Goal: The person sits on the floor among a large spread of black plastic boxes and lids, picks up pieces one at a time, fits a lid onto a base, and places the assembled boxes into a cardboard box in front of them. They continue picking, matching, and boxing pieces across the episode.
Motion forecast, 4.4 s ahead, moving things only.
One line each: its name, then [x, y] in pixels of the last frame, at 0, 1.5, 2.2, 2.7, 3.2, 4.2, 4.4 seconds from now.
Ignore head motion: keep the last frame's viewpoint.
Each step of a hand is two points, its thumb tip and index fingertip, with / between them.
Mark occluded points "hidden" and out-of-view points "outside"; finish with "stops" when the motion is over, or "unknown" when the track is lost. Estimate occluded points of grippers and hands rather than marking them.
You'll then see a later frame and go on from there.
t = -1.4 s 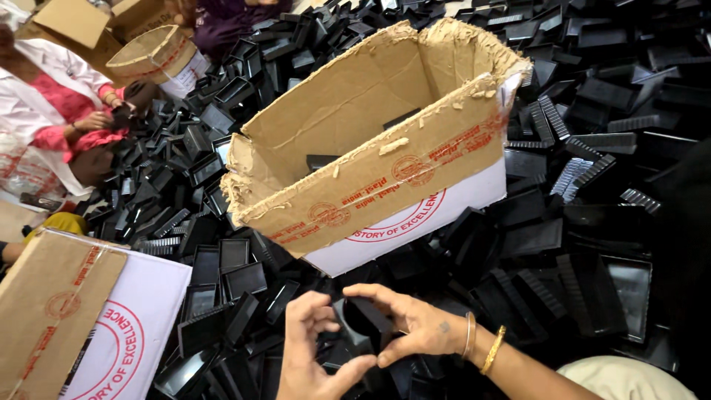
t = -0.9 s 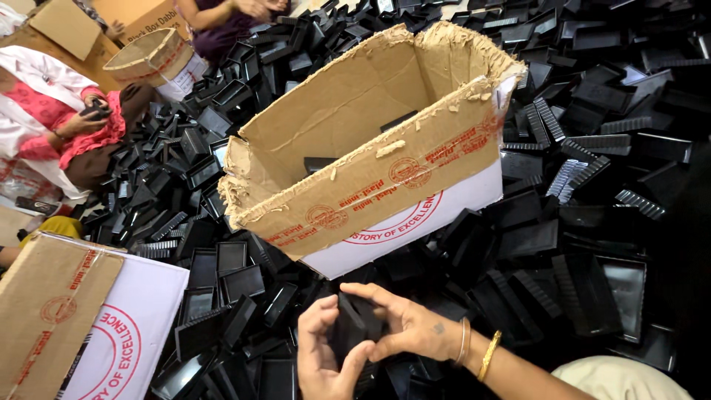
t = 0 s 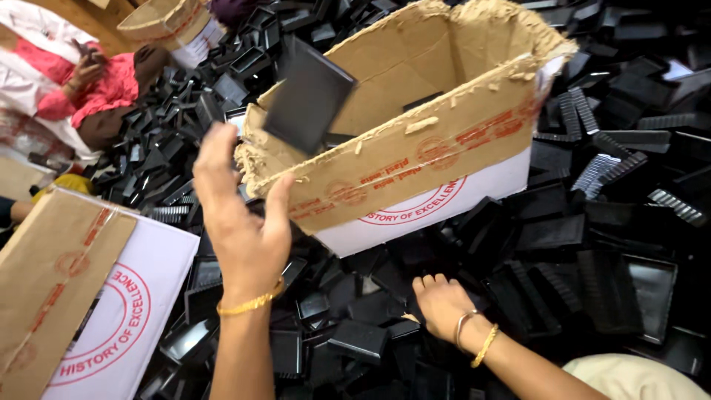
black plastic lid: hidden [386, 293] [398, 269] [353, 218] hidden hidden hidden
black ribbed plastic base: [420, 306] [396, 289] [410, 275] [356, 214] hidden hidden hidden
black plastic lid: hidden hidden hidden hidden hidden [302, 287] [331, 294]
black ribbed plastic base: hidden hidden hidden hidden hidden [414, 293] [404, 313]
left hand: [276, 195]/[244, 163] [408, 310]/[372, 273] [407, 311]/[379, 274] [339, 244]/[323, 217] [301, 265]/[299, 264] [326, 298]/[319, 297] [349, 319]/[341, 311]
right hand: [426, 317]/[417, 284] [407, 266]/[379, 255] [429, 244]/[398, 237] [408, 267]/[409, 236] [486, 368]/[465, 329] [407, 331]/[413, 293] [389, 303]/[396, 285]

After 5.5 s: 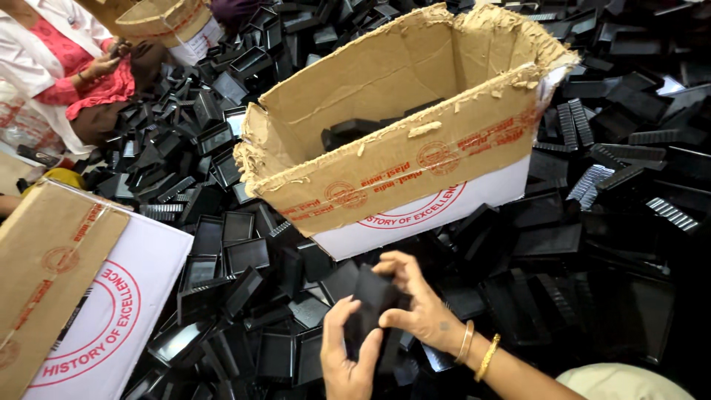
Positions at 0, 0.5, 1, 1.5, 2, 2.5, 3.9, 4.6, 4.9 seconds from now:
black plastic lid: [366, 313] [374, 318] [381, 328] [380, 326] [381, 307] [370, 301] hidden hidden hidden
black ribbed plastic base: [386, 301] [402, 299] [405, 313] [404, 311] [390, 308] [370, 289] hidden hidden hidden
black ribbed plastic base: hidden hidden hidden hidden hidden hidden [413, 287] [411, 290] [397, 297]
left hand: [378, 334]/[359, 303] [393, 355]/[372, 318] [394, 366]/[377, 328] [392, 365]/[376, 329] [382, 336]/[355, 307] [353, 306]/[342, 289] [270, 291]/[268, 287] [291, 289]/[283, 276] [369, 349]/[363, 317]
right hand: [385, 321]/[386, 260] [397, 356]/[391, 255] [395, 378]/[387, 270] [403, 378]/[385, 271] [406, 283]/[386, 274] [382, 302]/[388, 281] [407, 296]/[405, 251] [406, 300]/[405, 254] [405, 327]/[384, 275]

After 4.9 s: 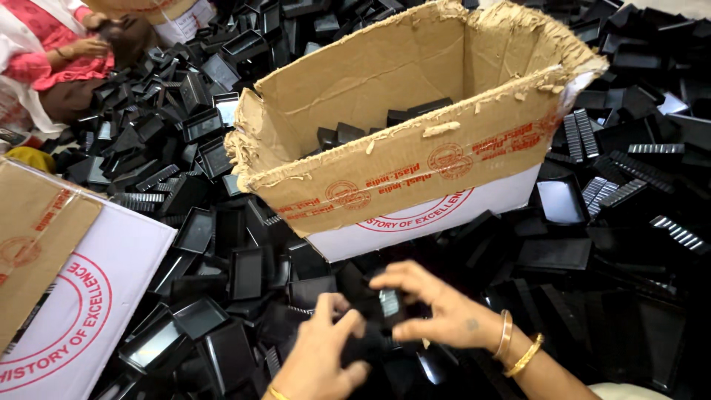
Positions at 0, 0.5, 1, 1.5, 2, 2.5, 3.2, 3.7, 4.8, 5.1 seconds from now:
black ribbed plastic base: [390, 306] [385, 319] [379, 316] [398, 277] [315, 70] hidden hidden hidden hidden hidden
black plastic lid: [354, 292] [364, 335] [365, 321] [396, 286] [313, 72] hidden hidden hidden hidden hidden
closed black plastic box: hidden hidden hidden hidden hidden [385, 338] [307, 91] hidden hidden hidden
black plastic lid: hidden hidden hidden hidden hidden hidden hidden [367, 297] [394, 302] [400, 308]
black ribbed plastic base: hidden hidden hidden hidden hidden hidden hidden hidden [430, 295] [423, 310]
left hand: [357, 359]/[352, 325] [414, 366]/[361, 305] [402, 338]/[360, 291] [387, 311]/[370, 291] [323, 163]/[290, 124] [429, 355]/[417, 332] [299, 176]/[281, 146] [387, 305]/[375, 294] [413, 332]/[395, 294] [424, 342]/[408, 302]
right hand: [398, 338]/[377, 282] [398, 356]/[366, 281] [386, 349]/[365, 280] [412, 272]/[404, 248] [423, 349]/[405, 311] [460, 336]/[438, 312] [474, 251]/[466, 208] [469, 306]/[477, 263] [443, 265]/[418, 240] [436, 288]/[405, 256]

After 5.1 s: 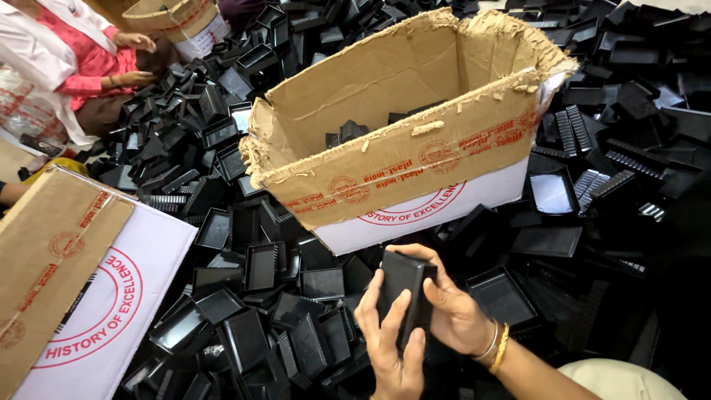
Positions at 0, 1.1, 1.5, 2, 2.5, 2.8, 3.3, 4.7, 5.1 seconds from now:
black plastic lid: [399, 296] [425, 290] [436, 288] hidden hidden hidden hidden hidden hidden
black ribbed plastic base: [420, 298] [438, 295] [438, 281] hidden hidden hidden hidden hidden hidden
black ribbed plastic base: hidden hidden hidden [467, 296] [477, 229] [519, 251] [473, 269] [417, 331] [425, 328]
black plastic lid: hidden hidden hidden hidden hidden hidden outside [400, 330] [414, 328]
left hand: [422, 328]/[406, 291] [447, 338]/[409, 291] [424, 310]/[413, 280] [406, 328]/[387, 324] [342, 332]/[327, 317] outside [361, 383]/[353, 363] [438, 364]/[406, 310] [454, 361]/[403, 300]
right hand: [430, 276]/[403, 248] [451, 263]/[429, 247] [483, 225]/[456, 259] [472, 345]/[472, 326] [495, 227]/[485, 192] [547, 219]/[496, 221] [484, 235]/[455, 231] [440, 294]/[400, 281] [439, 282]/[400, 283]

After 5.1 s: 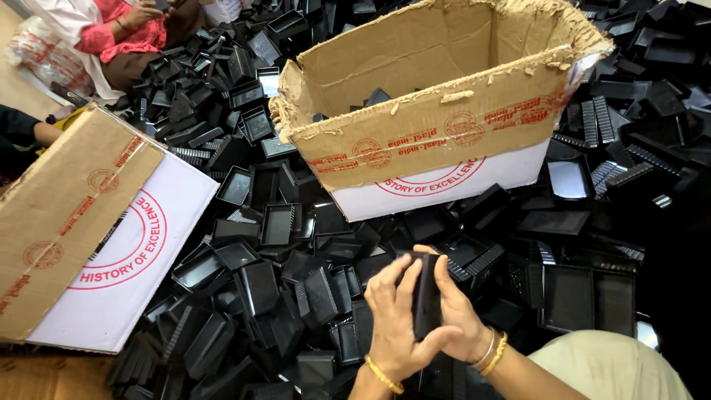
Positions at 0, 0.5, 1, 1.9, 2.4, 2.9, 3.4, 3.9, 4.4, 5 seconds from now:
black ribbed plastic base: [430, 296] [432, 282] [373, 71] hidden hidden hidden hidden hidden hidden hidden
black plastic lid: [420, 294] [430, 288] [370, 69] hidden hidden hidden hidden hidden hidden hidden
black plastic lid: hidden hidden hidden hidden [407, 380] [384, 274] [407, 280] [409, 281] [391, 163] [375, 93]
black ribbed plastic base: hidden hidden hidden [471, 224] [492, 225] [402, 272] [424, 273] [421, 283] [391, 156] [378, 92]
left hand: [455, 326]/[413, 266] [421, 306]/[406, 280] [381, 131]/[366, 93] outside/[402, 373] [373, 388]/[390, 364] [386, 304]/[368, 252] [420, 311]/[401, 258] [420, 312]/[400, 253] [375, 186]/[360, 163] [446, 350]/[425, 342]
right hand: [448, 256]/[410, 253] [470, 241]/[451, 255] [434, 278]/[440, 250] [441, 279]/[447, 232] [481, 253]/[489, 200] [423, 280]/[408, 243] [432, 285]/[417, 234] [434, 266]/[419, 227] [426, 267]/[428, 235] [438, 302]/[434, 283]

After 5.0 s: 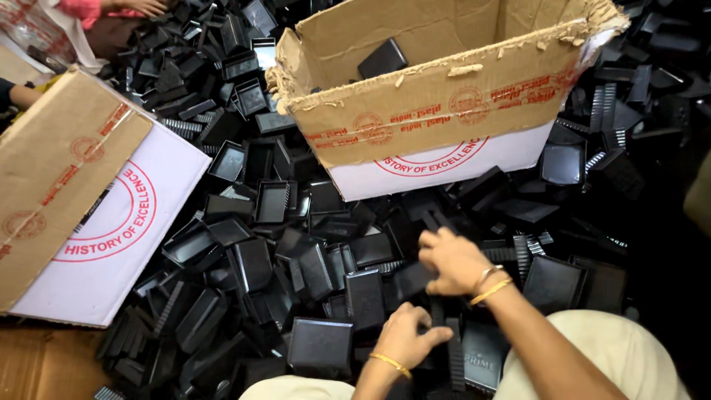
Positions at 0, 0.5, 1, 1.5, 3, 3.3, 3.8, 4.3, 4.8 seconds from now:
black ribbed plastic base: [431, 339] [389, 296] [381, 280] [409, 264] hidden hidden hidden hidden hidden
black plastic lid: [413, 279] [399, 275] [410, 286] [403, 262] hidden hidden hidden hidden hidden
black ribbed plastic base: hidden hidden hidden hidden [437, 252] [451, 237] [434, 239] [437, 238] [406, 256]
black plastic lid: hidden hidden hidden hidden hidden hidden hidden [272, 234] [254, 276]
left hand: [443, 333]/[422, 325] [372, 253]/[367, 241] [392, 289]/[372, 255] [420, 311]/[392, 259] [383, 347]/[376, 323] [396, 304]/[378, 272] [293, 282]/[267, 270] [293, 242]/[267, 226] [287, 281]/[251, 257]
right hand: [436, 286]/[432, 267] [419, 301]/[391, 238] [414, 270]/[402, 219] [426, 240]/[417, 212] [434, 267]/[437, 228] [443, 228]/[446, 199] [429, 231]/[430, 203] [431, 230]/[433, 201] [402, 251]/[395, 227]

